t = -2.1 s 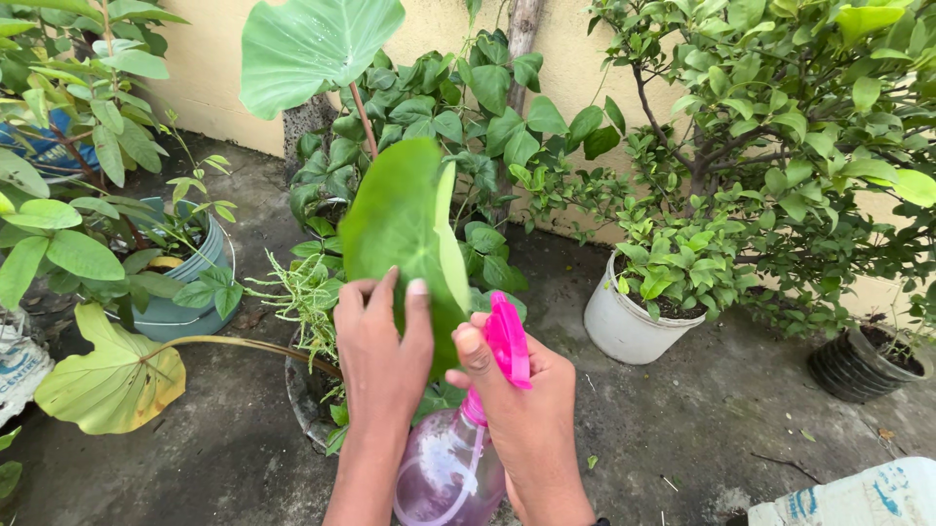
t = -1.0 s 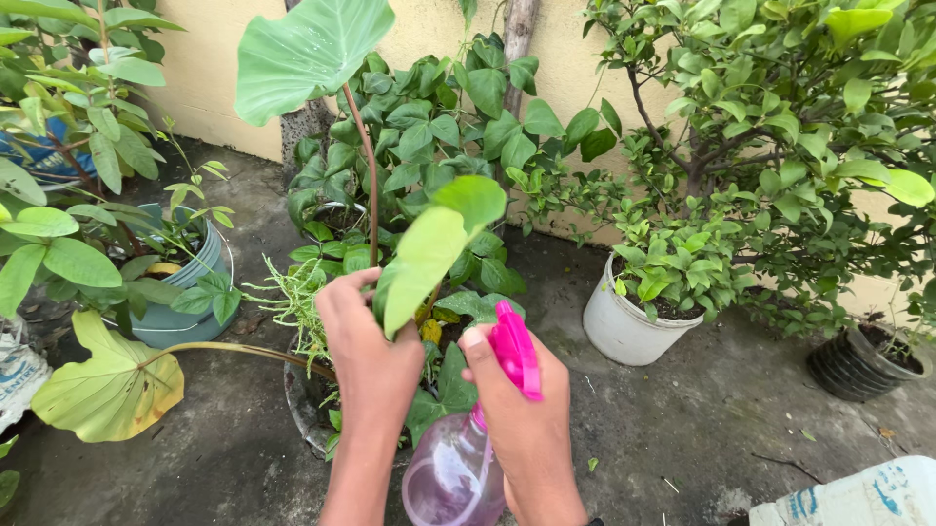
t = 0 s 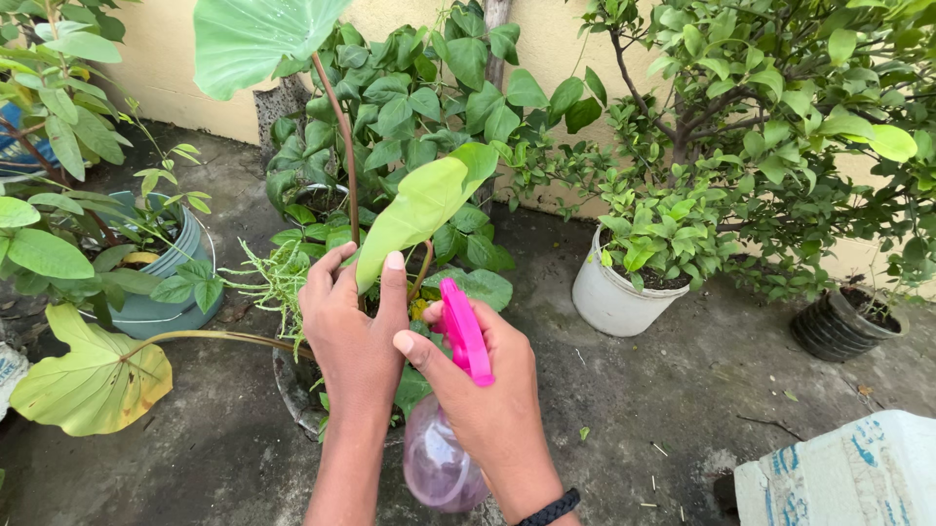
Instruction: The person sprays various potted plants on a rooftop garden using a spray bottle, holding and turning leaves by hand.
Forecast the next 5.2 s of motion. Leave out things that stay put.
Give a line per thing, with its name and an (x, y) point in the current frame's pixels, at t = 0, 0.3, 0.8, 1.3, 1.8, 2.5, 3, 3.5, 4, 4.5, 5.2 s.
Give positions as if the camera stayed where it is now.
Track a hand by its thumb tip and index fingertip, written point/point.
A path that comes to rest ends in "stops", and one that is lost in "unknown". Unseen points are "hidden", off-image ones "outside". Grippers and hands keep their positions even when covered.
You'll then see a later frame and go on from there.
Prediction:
pink spray bottle: (453, 409) (445, 414) (439, 406) (443, 403) (444, 419) (436, 415) (421, 408) (434, 395) (428, 395) (432, 398) (428, 419)
bright green taro leaf with pale underside: (421, 207) (420, 209) (390, 196) (414, 198) (419, 194) (396, 197) (400, 213) (399, 210) (350, 209) (333, 194) (236, 264)
left hand: (397, 262)/(377, 255) (388, 256)/(363, 250) (386, 257)/(378, 273) (395, 257)/(384, 269) (412, 269)/(407, 255) (377, 262)/(386, 257) (358, 257)/(369, 253) (359, 261)/(353, 273) (331, 265)/(332, 282) (336, 256)/(286, 273) (356, 276)/(360, 274)
right hand: (404, 336)/(429, 321) (445, 308)/(429, 331) (450, 315)/(432, 323) (440, 314)/(481, 290) (423, 356)/(460, 310) (421, 344)/(418, 313) (397, 346)/(406, 328) (410, 344)/(435, 306) (406, 326)/(438, 278) (421, 314)/(436, 321) (380, 351)/(407, 359)

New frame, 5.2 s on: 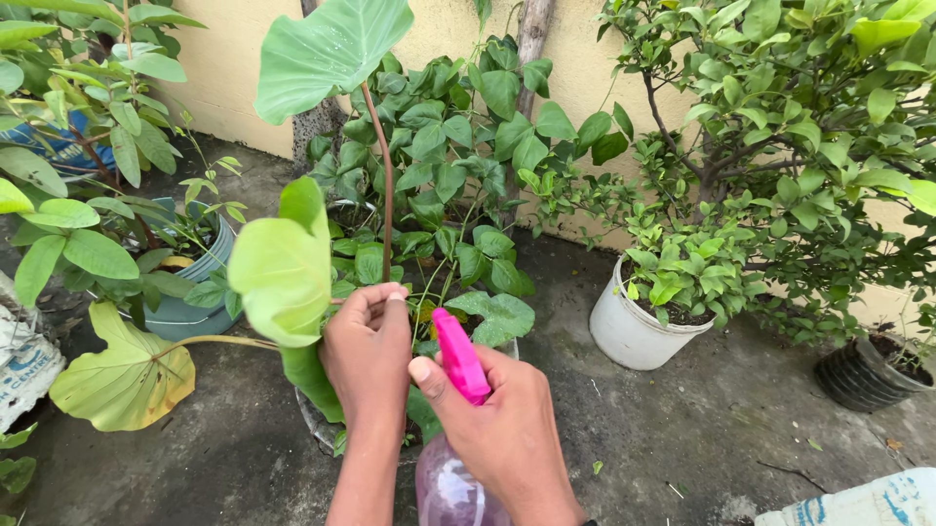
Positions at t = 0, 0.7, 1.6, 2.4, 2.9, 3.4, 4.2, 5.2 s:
pink spray bottle: (459, 438) (436, 445) (448, 441) (447, 452) (460, 441) (485, 454) (476, 466) (457, 472)
bright green taro leaf with pale underside: (287, 278) (269, 304) (283, 284) (306, 268) (278, 293) (285, 294) (265, 310) (253, 323)
left hand: (395, 294)/(398, 292) (383, 305)/(371, 295) (378, 287)/(349, 265) (373, 286)/(362, 280) (389, 311)/(361, 296) (404, 327)/(369, 300) (430, 396)/(405, 354) (389, 337)/(376, 331)
right hand: (418, 369)/(440, 377) (377, 400)/(419, 356) (410, 366)/(427, 359) (419, 365)/(427, 392) (450, 357)/(452, 351) (468, 371)/(459, 377) (449, 361)/(438, 372) (417, 368)/(433, 394)

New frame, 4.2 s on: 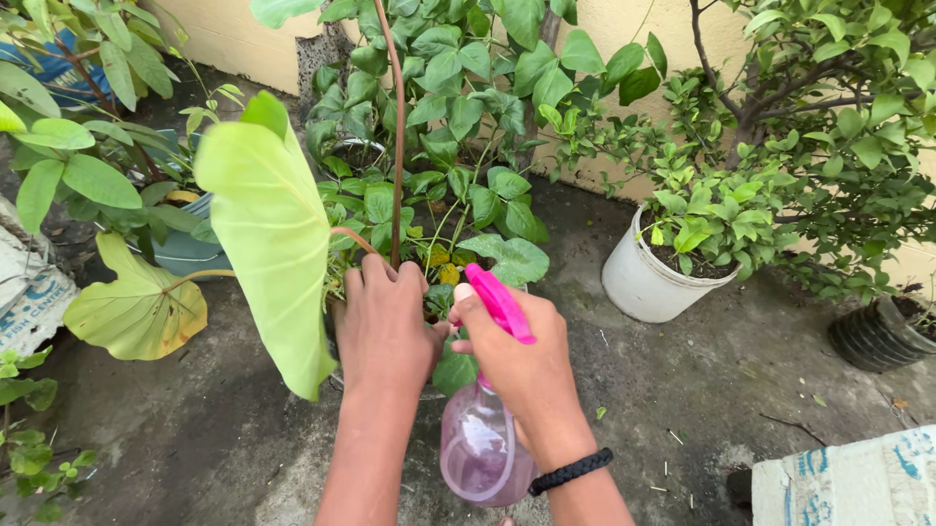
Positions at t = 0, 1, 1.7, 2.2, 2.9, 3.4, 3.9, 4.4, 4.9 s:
pink spray bottle: (488, 397) (470, 401) (401, 391) (359, 387) (364, 386) (413, 382) (572, 380) outside hidden
bright green taro leaf with pale underside: (269, 234) (255, 248) (231, 258) (226, 234) (275, 212) (295, 197) (407, 271) stops
left hand: (441, 330)/(417, 287) (400, 268)/(386, 262) (328, 241)/(335, 251) (277, 246)/(200, 212) (308, 242)/(293, 277) (352, 246)/(267, 195) (475, 244)/(453, 179) outside outside
right hand: (464, 292)/(451, 304) (431, 297)/(446, 325) (357, 277)/(374, 295) (299, 283)/(320, 293) (321, 279)/(342, 305) (381, 274)/(397, 309) (589, 259)/(567, 269) unknown

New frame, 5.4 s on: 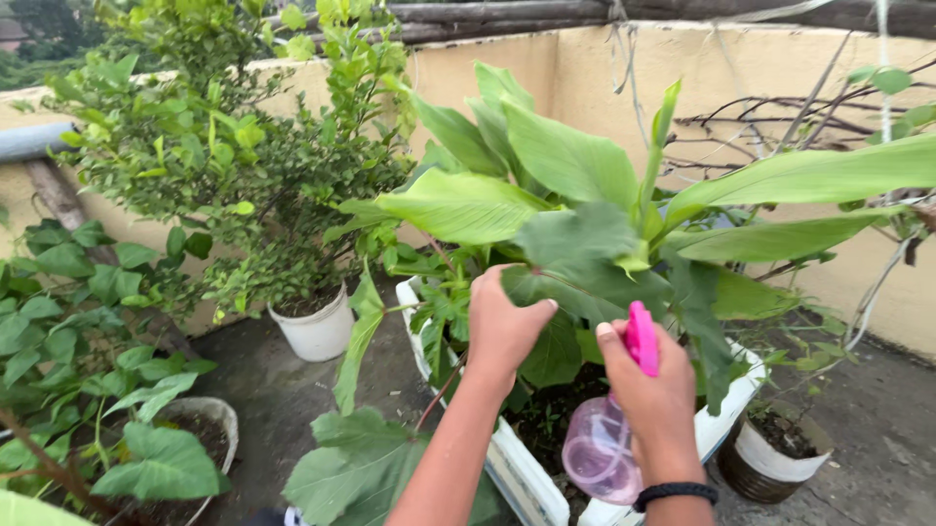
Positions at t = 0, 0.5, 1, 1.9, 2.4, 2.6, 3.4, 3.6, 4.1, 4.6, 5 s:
pink spray bottle: (614, 412) (611, 389) (605, 400) (565, 408) (539, 403) (532, 401) (556, 385) (558, 382) (522, 386) (476, 385) (453, 385)
broad lobed okra leaf: (585, 263) (562, 227) (610, 267) (488, 228) (517, 241) (541, 249) (500, 230) (507, 243) (423, 208) (399, 195) (312, 199)
left hand: (555, 305)/(522, 270) (542, 276)/(504, 265) (554, 287)/(568, 279) (464, 269)/(454, 268) (489, 284)/(474, 278) (501, 289)/(485, 279) (460, 255)/(415, 227) (465, 290)/(471, 279) (417, 303)/(404, 276) (363, 290)/(356, 280) (344, 295)/(338, 291)
right hand: (606, 327)/(611, 333) (625, 303)/(621, 313) (578, 305)/(583, 321) (560, 320)/(549, 328) (540, 311)/(540, 331) (531, 321)/(524, 331) (547, 314)/(572, 301) (538, 322)/(581, 280) (490, 336)/(526, 316) (450, 355)/(462, 330) (436, 357)/(444, 327)

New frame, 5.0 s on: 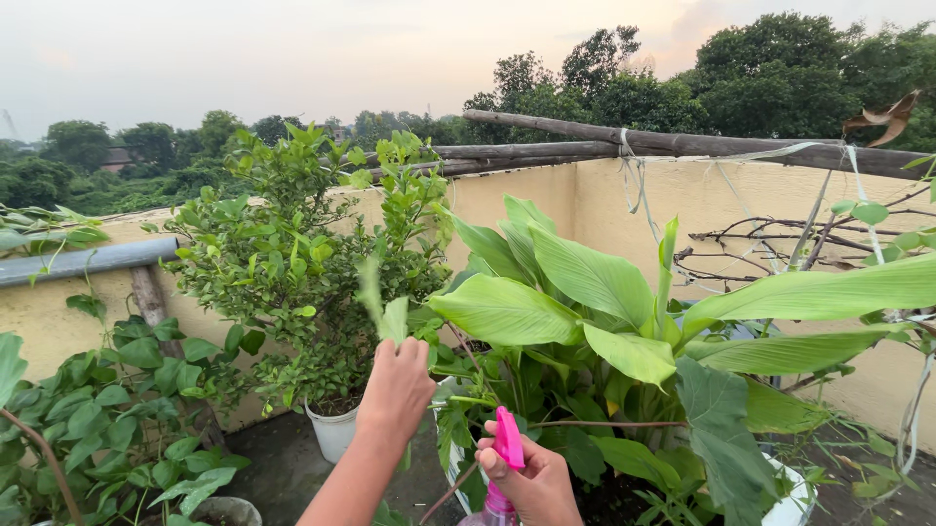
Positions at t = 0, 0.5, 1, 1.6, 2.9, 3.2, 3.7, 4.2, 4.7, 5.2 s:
pink spray bottle: (500, 485) (510, 480) (528, 481) (603, 485) (607, 442) (546, 421) (534, 397) (536, 427) (512, 413) (514, 411)
broad lobed okra leaf: (383, 307) (360, 325) (436, 318) (537, 359) (618, 343) (581, 320) (530, 294) (527, 301) (550, 299) (552, 300)
left hand: (407, 391)/(401, 388) (426, 403)/(424, 402) (457, 412)/(456, 409) (567, 453)/(570, 432) (552, 363)/(552, 346) (510, 318)/(521, 326) (482, 349)/(480, 329) (470, 359)/(471, 344) (480, 335)/(477, 339) (484, 348)/(483, 342)
right hand: (486, 454)/(490, 426) (489, 450)/(502, 417) (504, 449)/(525, 430) (586, 447)/(599, 433) (613, 357)/(602, 377) (570, 348)/(546, 361) (555, 315)/(531, 336) (531, 362)/(517, 360) (511, 342)/(508, 341) (512, 329)/(514, 327)

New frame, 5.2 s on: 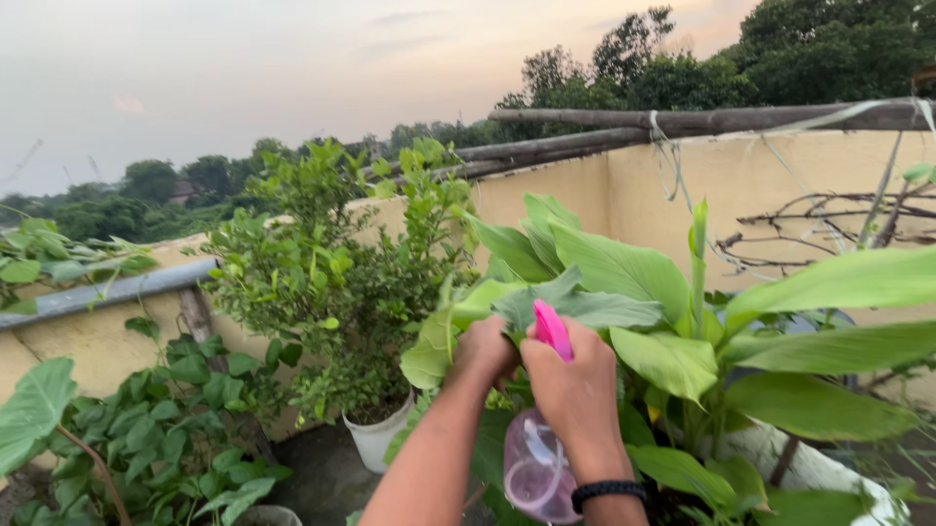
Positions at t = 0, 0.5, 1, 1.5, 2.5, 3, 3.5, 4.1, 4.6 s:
pink spray bottle: (543, 424) (582, 423) (577, 423) (580, 429) (698, 442) (787, 492) (765, 485) (614, 447) (587, 436)
broad lobed okra leaf: (570, 310) (553, 332) (543, 326) (503, 293) (675, 396) (675, 396) (675, 396) hidden hidden
dark green lobed okra leaf: hidden hidden hidden hidden hidden hidden (691, 325) (530, 322) (445, 297)
left hand: (514, 358)/(512, 352) (510, 341)/(512, 361) (515, 365)/(510, 354) (512, 321)/(509, 330) (659, 426)/(662, 360) (763, 431)/(754, 405) (666, 342)/(656, 338) (588, 323)/(598, 295) (494, 368)/(480, 360)
right hand: (535, 340)/(538, 338) (563, 343)/(564, 340) (572, 350)/(565, 352) (573, 353)/(561, 349) (710, 355)/(703, 357) (793, 399)/(792, 415) (767, 395)/(766, 396) (618, 374)/(607, 366) (582, 367)/(571, 358)

